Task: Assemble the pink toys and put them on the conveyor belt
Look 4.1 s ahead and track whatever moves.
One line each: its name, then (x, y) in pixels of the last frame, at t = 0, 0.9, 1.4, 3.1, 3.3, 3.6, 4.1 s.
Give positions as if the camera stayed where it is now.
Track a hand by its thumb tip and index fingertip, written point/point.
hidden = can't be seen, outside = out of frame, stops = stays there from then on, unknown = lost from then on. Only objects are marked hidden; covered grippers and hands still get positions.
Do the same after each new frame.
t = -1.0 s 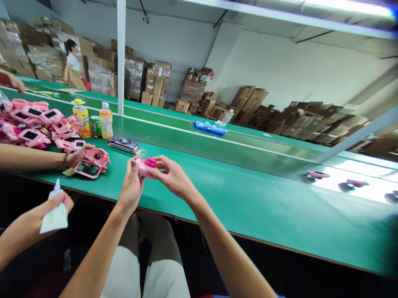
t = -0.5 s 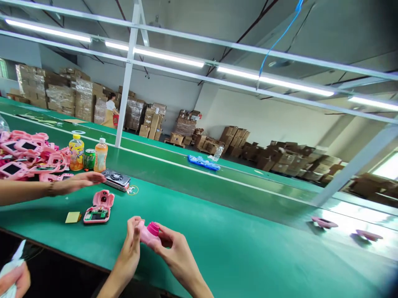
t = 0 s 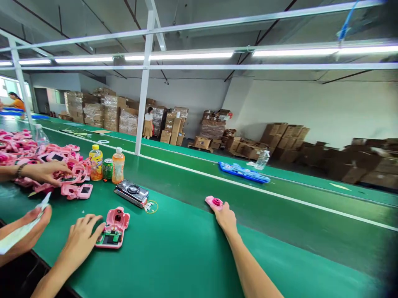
pink toy camera: (214, 203) (256, 241) stops
pink toy camera: (113, 229) (183, 288) (166, 291) hidden (170, 291) (164, 294) (165, 291)
left hand: (102, 223)/(103, 220) (163, 278)/(158, 272) (164, 270)/(167, 271) unknown
right hand: (212, 201)/(223, 202) (196, 261)/(191, 257) (165, 258)/(159, 262) unknown

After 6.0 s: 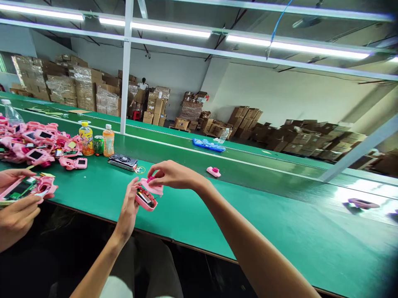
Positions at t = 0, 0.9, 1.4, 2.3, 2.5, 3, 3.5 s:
pink toy camera: (148, 193) (136, 195) (125, 195) (127, 194) (129, 194) (186, 181) (193, 162)
left hand: (137, 187)/(139, 178) (150, 200)/(137, 181) (132, 189)/(133, 181) (130, 184)/(128, 180) (129, 185)/(130, 182) (127, 202)/(123, 194) (123, 203)/(122, 194)
right hand: (148, 184)/(149, 183) (148, 188)/(140, 184) (145, 184)/(149, 192) (139, 190)/(141, 190) (138, 198)/(138, 194) (184, 187)/(187, 182) (191, 164)/(197, 166)

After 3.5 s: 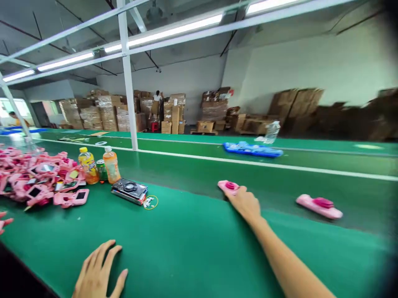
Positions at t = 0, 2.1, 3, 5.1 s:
pink toy camera: (229, 188) hidden (307, 216) (307, 216)
left hand: (118, 266)/(118, 248) (71, 227)/(74, 212) (200, 234)/(195, 215) (55, 219)/(55, 204)

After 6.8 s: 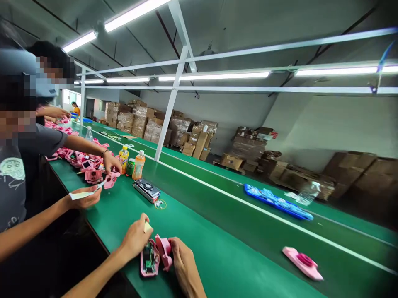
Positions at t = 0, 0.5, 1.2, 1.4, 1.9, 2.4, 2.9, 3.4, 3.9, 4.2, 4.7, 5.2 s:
pink toy camera: (155, 256) (143, 264) (143, 264) (143, 264) (143, 264) (147, 253) (152, 251) (146, 266) (150, 271) stops
left hand: (151, 228)/(150, 222) (145, 241)/(151, 235) (145, 238)/(151, 237) (143, 235)/(149, 236) (137, 237)/(146, 230) (141, 255)/(152, 224) (141, 262)/(156, 231) (144, 251)/(146, 256) (140, 251)/(141, 259) (138, 254)/(140, 262) (130, 279)/(145, 262) (128, 282)/(146, 267)
right hand: (170, 238)/(165, 249) (152, 236)/(149, 235) (145, 236)/(140, 242) (145, 239)/(138, 244) unknown

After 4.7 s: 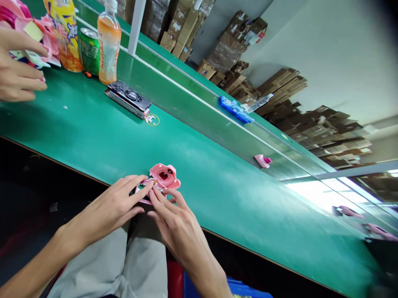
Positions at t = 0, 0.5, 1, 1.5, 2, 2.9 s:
pink toy camera: (157, 184) (159, 189) (161, 209) hidden hidden (224, 208)
left hand: (142, 201)/(156, 184) (139, 199)/(156, 186) (137, 195)/(132, 169) (174, 167)/(179, 154) (168, 157)/(180, 155) (183, 169)/(175, 161)
right hand: (160, 206)/(144, 190) (140, 172)/(149, 165) (157, 177)/(163, 177) (206, 182)/(180, 171) (222, 194)/(206, 189) (202, 199)/(194, 190)

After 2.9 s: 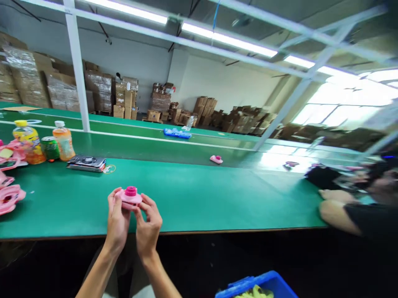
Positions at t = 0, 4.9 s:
pink toy camera: (130, 198) (178, 155)
right hand: (136, 203)/(136, 202) (115, 184)/(115, 181)

